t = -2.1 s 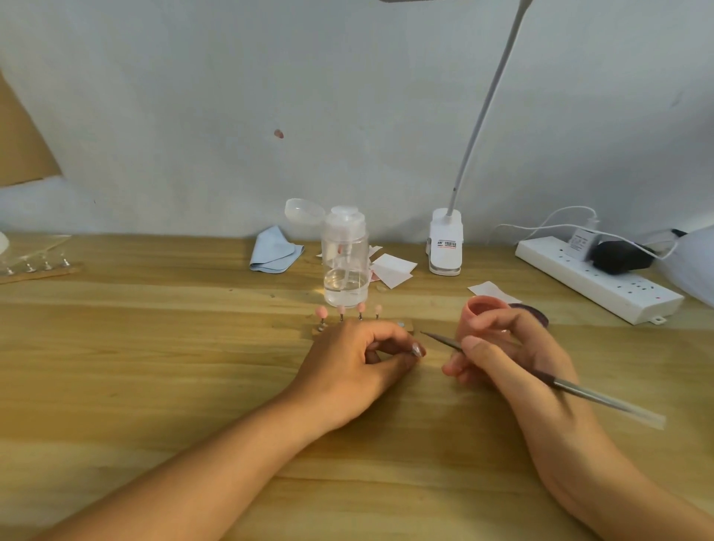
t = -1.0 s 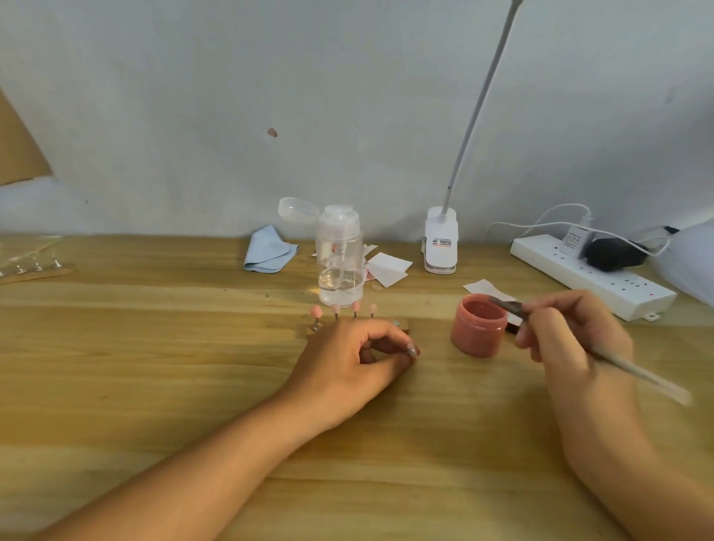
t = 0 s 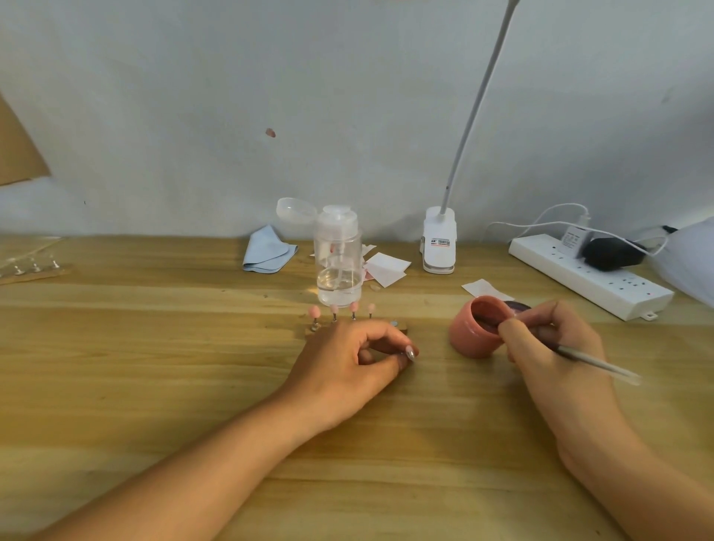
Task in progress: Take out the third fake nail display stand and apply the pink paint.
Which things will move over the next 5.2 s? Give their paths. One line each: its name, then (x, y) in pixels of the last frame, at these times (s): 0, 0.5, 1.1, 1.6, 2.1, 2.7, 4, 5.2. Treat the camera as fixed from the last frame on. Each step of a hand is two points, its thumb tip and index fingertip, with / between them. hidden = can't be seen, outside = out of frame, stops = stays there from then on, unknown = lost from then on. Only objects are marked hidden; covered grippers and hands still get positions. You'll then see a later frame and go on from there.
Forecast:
nail art brush: (560, 349) (562, 366) (532, 377) (534, 378) (589, 349) (565, 346) (544, 375) (539, 377)
right hand: (498, 317)/(507, 324) (473, 322)/(472, 326) (445, 354)/(462, 360) (453, 350)/(464, 355) (519, 311)/(522, 324) (502, 318)/(509, 325) (459, 348)/(470, 360) (456, 349)/(467, 360)

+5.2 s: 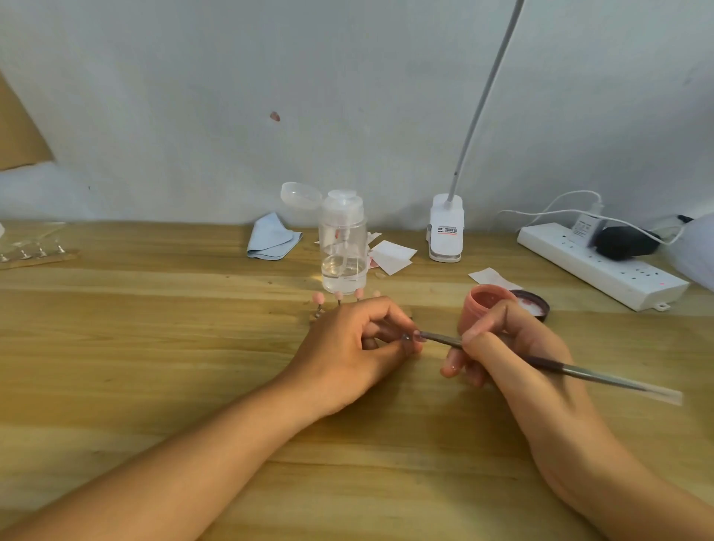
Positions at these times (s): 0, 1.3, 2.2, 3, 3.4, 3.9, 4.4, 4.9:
nail art brush: (548, 365) (547, 362) (561, 363) (552, 366) (558, 363) (568, 363) (575, 362) (551, 363)
right hand: (463, 336)/(474, 348) (465, 336)/(475, 351) (468, 329)/(483, 352) (457, 336)/(476, 351) (466, 334)/(480, 349) (475, 333)/(488, 351) (480, 330)/(483, 346) (466, 333)/(474, 345)

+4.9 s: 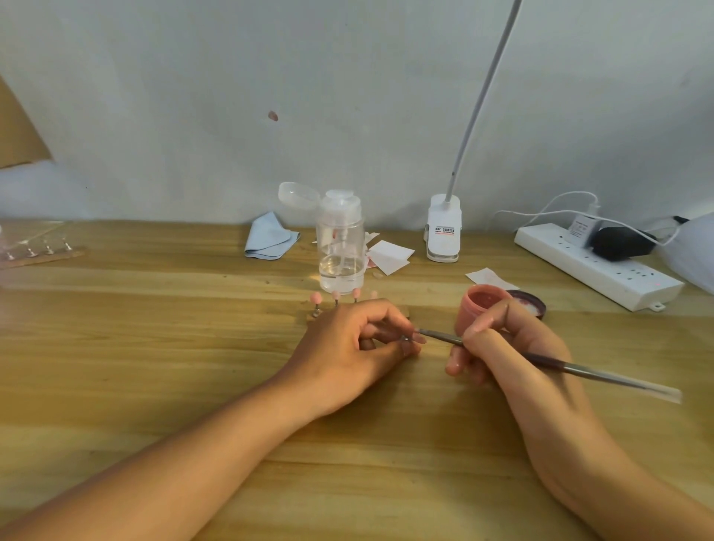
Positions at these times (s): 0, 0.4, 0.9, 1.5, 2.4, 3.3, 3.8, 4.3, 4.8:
nail art brush: (547, 363) (555, 362) (558, 364) (556, 364) (529, 363) (502, 363) (501, 357) (511, 349) (551, 378)
display stand with pink fake nails: (355, 298) (355, 298) (355, 298) (355, 298) (355, 298) (355, 298) (371, 320) (404, 329) (382, 314)
single fake nail on metal holder: (413, 338) (413, 338) (413, 338) (412, 338) (419, 320) (442, 335) (447, 329) (458, 320) (427, 302)
left hand: (420, 346)/(419, 340) (419, 345)/(420, 340) (417, 344)/(419, 340) (420, 344)/(421, 340) (418, 322)/(430, 318) (337, 299)/(320, 265) (344, 335)/(351, 316) (366, 343)/(382, 321) (353, 330)/(362, 304)
right hand: (463, 333)/(471, 345) (470, 332)/(479, 345) (465, 330)/(480, 351) (468, 335)/(478, 349) (462, 318)/(464, 302) (435, 343)/(469, 313) (440, 341)/(477, 309) (457, 331)/(487, 309) (502, 317)/(478, 264)

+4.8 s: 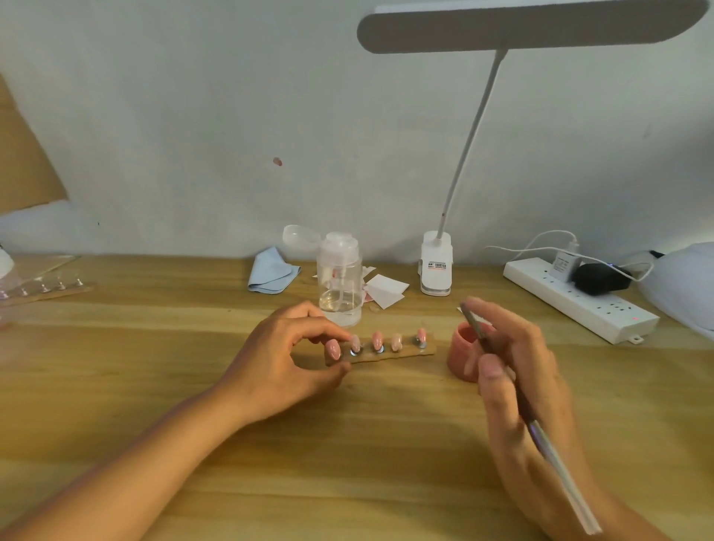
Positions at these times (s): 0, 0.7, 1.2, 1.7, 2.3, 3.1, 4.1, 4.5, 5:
nail art brush: (528, 415) (549, 387) (542, 341) (558, 327) (532, 334) (543, 292) (490, 296) (449, 274) (437, 276)
pink paint jar: (466, 352) (466, 352) (466, 352) (476, 353) (487, 350) (489, 344) (470, 326) (433, 300) (417, 308)
black jar lid: hidden hidden (509, 338) (522, 335) (494, 322) (504, 329) (481, 315) (440, 280) (418, 289)
display stand with pink fake nails: (378, 350) (368, 347) (352, 362) stops
single fake nail on metal holder: (421, 338) (405, 333) (383, 342) (384, 342) (384, 342) (384, 342) hidden hidden (384, 342)
left hand: (352, 365)/(360, 341) (342, 362)/(341, 351) (337, 390)/(329, 314) (489, 384)/(447, 336) (515, 367)/(487, 325) (515, 368)/(487, 317) (505, 339)/(455, 302) (399, 334)/(371, 267) (332, 398)/(330, 365)
right hand: (484, 358)/(462, 309) (510, 318)/(511, 299) (494, 351)/(526, 337) (515, 357)/(536, 316) (478, 332)/(483, 312) (500, 288)/(517, 320) (454, 279)/(509, 308) (427, 282)/(436, 275) (403, 282)/(411, 248)

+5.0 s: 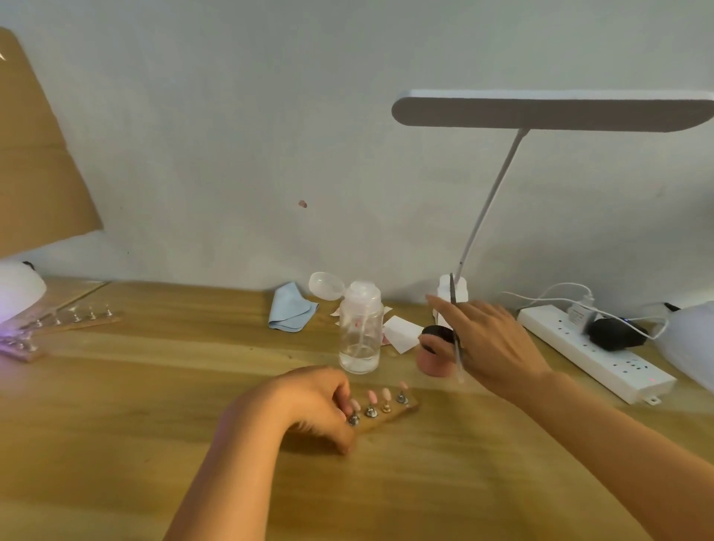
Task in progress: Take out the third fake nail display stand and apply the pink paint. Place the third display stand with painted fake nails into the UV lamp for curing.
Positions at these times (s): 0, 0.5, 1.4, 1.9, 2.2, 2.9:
nail art brush: (456, 329) (437, 362) (430, 381) stops
display stand with pink fake nails: (371, 414) (367, 402) (437, 378) outside outside hidden
single fake nail on metal holder: (403, 393) (403, 394) (482, 372) hidden hidden hidden
left hand: (352, 451)/(351, 415) (330, 407)/(352, 393) (397, 389)/(423, 370) (647, 520)/(651, 437) (696, 470)/(665, 438) outside/(692, 441)
right hand: (423, 335)/(430, 298) (437, 348)/(430, 349) (476, 412)/(482, 358) outside outside outside

